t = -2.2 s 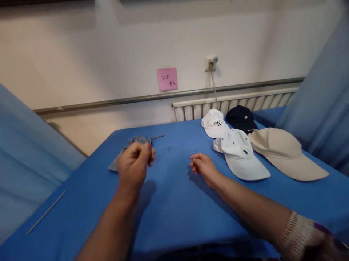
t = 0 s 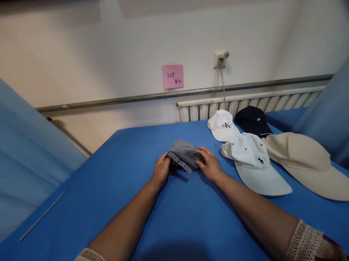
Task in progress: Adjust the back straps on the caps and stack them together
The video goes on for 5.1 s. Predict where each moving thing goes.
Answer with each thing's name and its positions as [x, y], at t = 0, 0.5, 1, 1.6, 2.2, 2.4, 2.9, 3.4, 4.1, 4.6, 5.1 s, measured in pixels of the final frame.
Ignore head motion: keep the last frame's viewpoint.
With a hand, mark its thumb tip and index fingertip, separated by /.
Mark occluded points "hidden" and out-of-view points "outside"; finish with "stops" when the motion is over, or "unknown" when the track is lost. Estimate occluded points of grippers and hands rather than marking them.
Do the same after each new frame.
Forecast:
gray baseball cap with Always lettering: [184, 155] [181, 155] [187, 155] [184, 157] [183, 156] [184, 157] [184, 160] [183, 161] [183, 162] [184, 164] [181, 164]
left hand: [173, 154]/[176, 158] [172, 153]/[175, 157] [173, 164]/[177, 148] [184, 162]/[187, 160] [184, 160]/[188, 162] [183, 161]/[186, 155] [186, 164]/[187, 161] [194, 173]/[193, 166] [189, 167]/[189, 163] [184, 162]/[183, 161] [192, 199]/[195, 188]
right hand: [197, 161]/[196, 150] [194, 164]/[190, 163] [202, 151]/[200, 155] [196, 164]/[194, 155] [193, 166]/[186, 163] [196, 160]/[191, 157] [196, 161]/[193, 164] [194, 161]/[195, 162] [190, 167]/[191, 162] [192, 164]/[192, 161] [195, 160]/[195, 157]

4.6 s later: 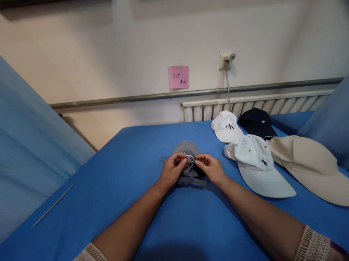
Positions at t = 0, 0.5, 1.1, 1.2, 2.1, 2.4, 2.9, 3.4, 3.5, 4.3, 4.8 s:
left hand: [188, 160]/[187, 159] [194, 196]/[197, 185] [181, 156]/[180, 162] [186, 159]/[183, 167] [188, 166]/[185, 173] [190, 165]/[187, 169] [193, 172]/[194, 166] [192, 172]/[192, 169] [191, 170]/[192, 165] [191, 168]/[187, 163] [192, 170]/[189, 163]
right hand: [195, 162]/[195, 159] [198, 159]/[198, 155] [194, 167]/[192, 161] [195, 167]/[192, 161] [192, 170]/[189, 165] [192, 171]/[189, 166] [195, 168]/[193, 168] [197, 163]/[197, 166] [198, 161]/[198, 164] [192, 168]/[191, 166] [192, 167]/[189, 164]

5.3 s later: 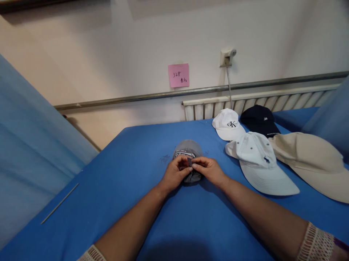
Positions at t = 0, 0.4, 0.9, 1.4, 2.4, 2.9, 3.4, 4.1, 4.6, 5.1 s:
left hand: [194, 169]/[191, 162] [192, 168]/[190, 166] [188, 165]/[187, 168] [189, 167]/[186, 170] [188, 166]/[187, 169] [189, 166]/[185, 170] [188, 167]/[186, 171] [190, 166]/[186, 168] [192, 168]/[186, 171] [188, 166]/[185, 169]

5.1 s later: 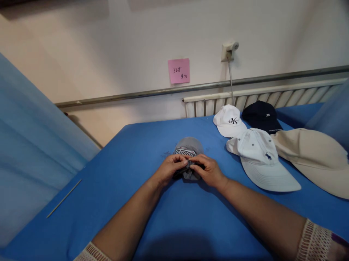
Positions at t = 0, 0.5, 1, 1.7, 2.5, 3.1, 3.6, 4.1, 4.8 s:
left hand: [188, 162]/[185, 166] [188, 164]/[185, 167] [190, 165]/[185, 168] [190, 162]/[185, 166] [189, 162]/[188, 163] [191, 164]/[191, 157] [193, 165]/[190, 159] [195, 169]/[195, 164] [195, 166]/[197, 158]
right hand: [192, 166]/[187, 161] [192, 167]/[187, 162] [191, 168]/[186, 162] [192, 167]/[186, 160] [192, 166]/[191, 160] [192, 166]/[195, 160] [193, 162]/[195, 163] [194, 161]/[196, 162] [198, 156]/[201, 159]

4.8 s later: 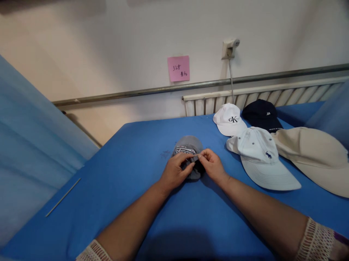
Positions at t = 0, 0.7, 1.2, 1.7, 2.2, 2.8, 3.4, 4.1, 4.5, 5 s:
gray baseball cap with Always lettering: [189, 157] [190, 157] [189, 158] [188, 158] [189, 163] [188, 153] [190, 163] [179, 165] [186, 166] [181, 182]
left hand: [194, 165]/[197, 157] [192, 163]/[190, 151] [189, 163]/[188, 152] [183, 163]/[181, 166] [180, 178]/[181, 172] [167, 149]/[167, 150] [194, 168]/[194, 162] [172, 150]/[171, 146] [169, 149]/[172, 144] [172, 151]/[179, 147]
right hand: [198, 155]/[201, 158] [194, 168]/[192, 162] [192, 170]/[192, 164] [203, 171]/[195, 168] [195, 184]/[197, 179] [209, 150]/[211, 153] [199, 162]/[196, 157] [200, 164]/[200, 166] [202, 153]/[202, 148] [193, 164]/[194, 158]

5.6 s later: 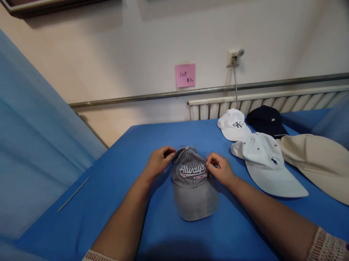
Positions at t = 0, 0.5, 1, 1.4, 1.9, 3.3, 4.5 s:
gray baseball cap with Always lettering: [194, 183] [194, 182] [190, 180] [191, 180] [192, 181] [218, 143] [219, 140]
left hand: [176, 154]/[177, 152] [177, 159]/[178, 159] [175, 156]/[177, 152] [186, 157]/[189, 156] [185, 157]/[186, 152] [215, 123]/[215, 122] [212, 123]/[213, 121]
right hand: [208, 164]/[209, 166] [207, 163]/[209, 166] [201, 165]/[197, 160] [203, 167]/[201, 170] [206, 168]/[202, 169] [198, 166]/[199, 165] [204, 159]/[204, 161]

